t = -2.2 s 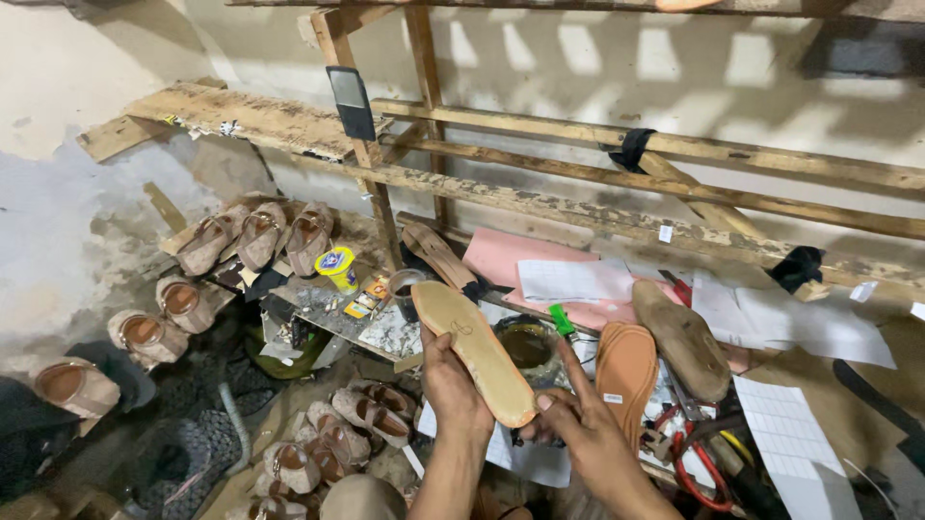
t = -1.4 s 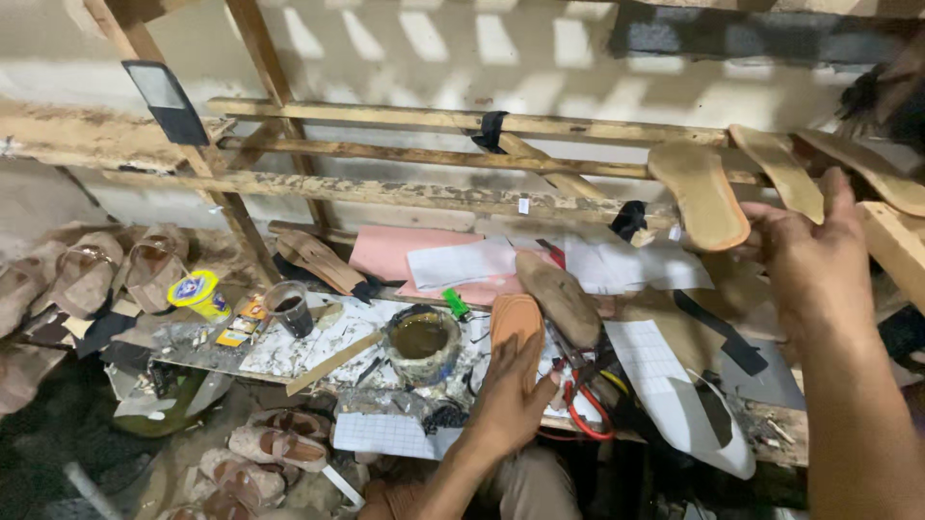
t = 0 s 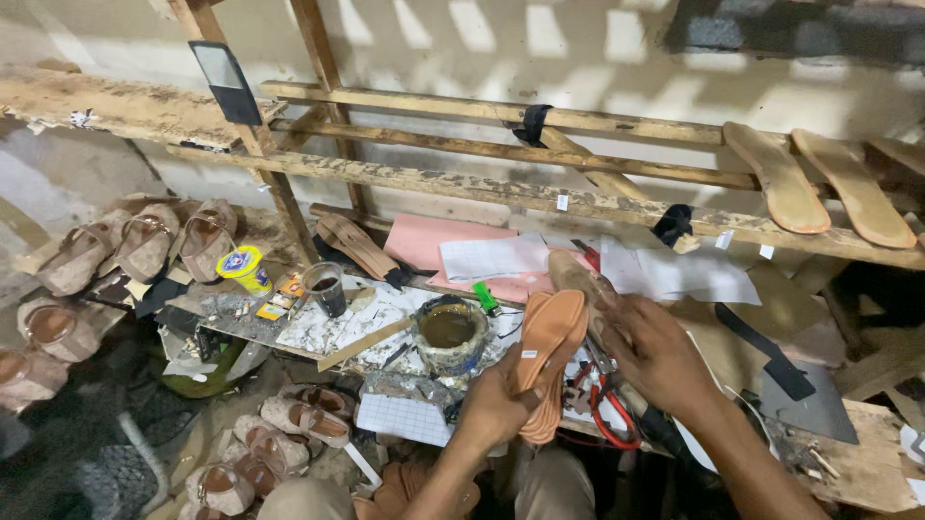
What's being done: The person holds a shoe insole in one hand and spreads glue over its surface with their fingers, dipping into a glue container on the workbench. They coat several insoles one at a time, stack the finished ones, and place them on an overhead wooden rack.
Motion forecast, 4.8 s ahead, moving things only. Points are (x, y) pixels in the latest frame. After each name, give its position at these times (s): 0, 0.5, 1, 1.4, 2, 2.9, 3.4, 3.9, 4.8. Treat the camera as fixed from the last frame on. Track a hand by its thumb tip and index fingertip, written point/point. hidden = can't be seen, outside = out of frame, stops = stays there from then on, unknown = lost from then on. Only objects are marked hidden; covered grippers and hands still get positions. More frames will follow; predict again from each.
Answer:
tan insole with orange edge: (543, 341) (420, 428) (405, 422) (421, 403) (423, 400) (425, 417) (405, 410) (432, 407) (422, 381)
left hand: (535, 394)/(512, 344) (427, 424)/(415, 382) (404, 420)/(407, 372) (418, 396)/(428, 337) (419, 375)/(430, 327) (415, 398)/(427, 347) (398, 387)/(413, 350) (423, 381)/(442, 333) (396, 362)/(412, 331)
right hand: (603, 334)/(601, 292) (465, 364)/(476, 294) (477, 322)/(477, 315) (515, 351)/(453, 331) (504, 353)/(454, 331) (487, 330)/(460, 303) (468, 324)/(464, 339) (504, 338)/(433, 324) (509, 404)/(440, 378)

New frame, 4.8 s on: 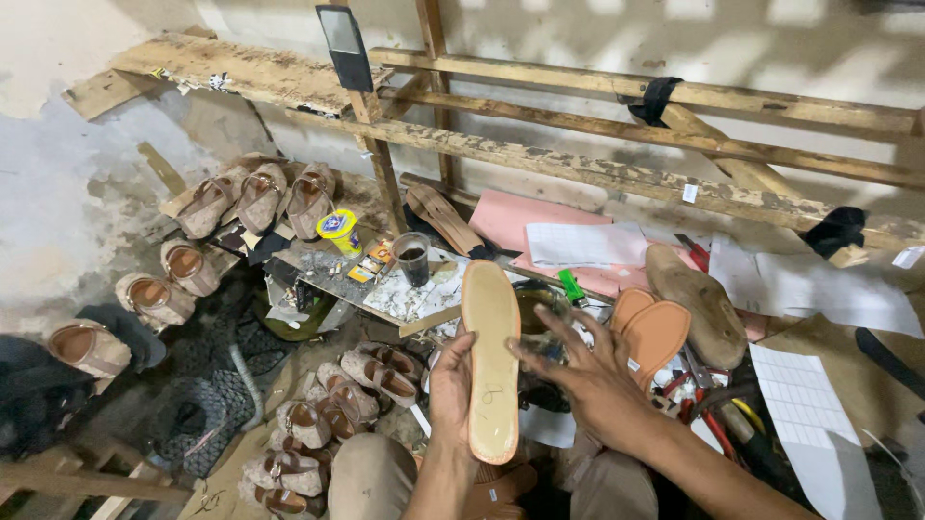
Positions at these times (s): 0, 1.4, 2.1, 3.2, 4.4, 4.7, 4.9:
tan insole with orange edge: (491, 361) (646, 197) (878, 163) stops
tan insole with orange edge: (649, 344) (649, 344) (623, 348) (465, 403) (485, 377) (491, 373) (497, 386)
left hand: (468, 340)/(487, 311) (562, 318)/(567, 276) (624, 435)/(619, 372) (471, 390)/(464, 355) (481, 367)/(496, 320) (483, 347)/(500, 323) (488, 363)/(500, 319)
right hand: (577, 399)/(510, 362) (714, 315)/(767, 244) outside (534, 323)/(547, 308) (571, 355)/(515, 333) (557, 388)/(493, 365) (564, 375)/(513, 336)

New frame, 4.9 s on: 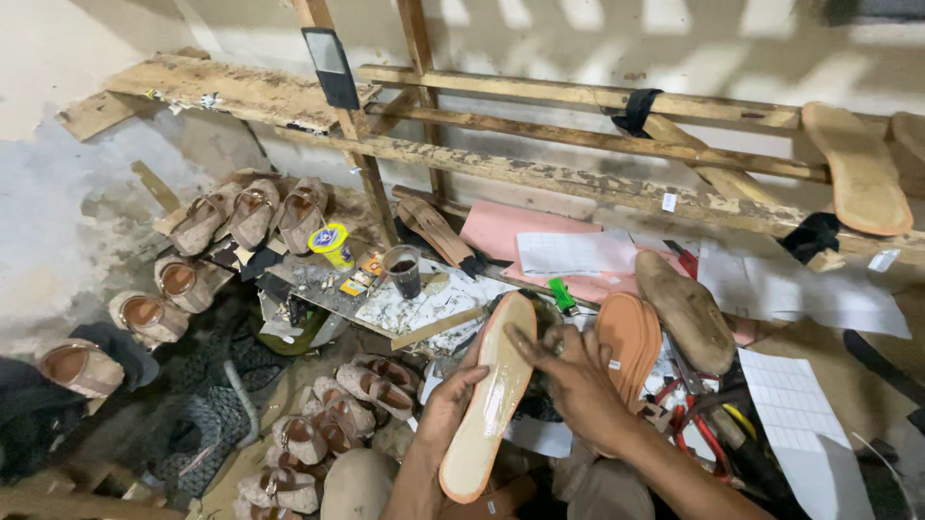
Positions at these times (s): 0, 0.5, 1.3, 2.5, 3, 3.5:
tan insole with orange edge: (488, 397) (468, 406) (489, 401) (487, 387) (437, 318) (555, 226)
left hand: (481, 374)/(493, 329) (466, 380)/(473, 330) (481, 373)/(499, 324) (470, 363)/(488, 317) (423, 312)/(394, 266) (483, 274)/(490, 228)
right hand: (558, 384)/(504, 346) (526, 338)/(528, 310) (574, 344)/(506, 311) (568, 349)/(512, 328) (564, 352)/(589, 290) (624, 328)/(676, 265)

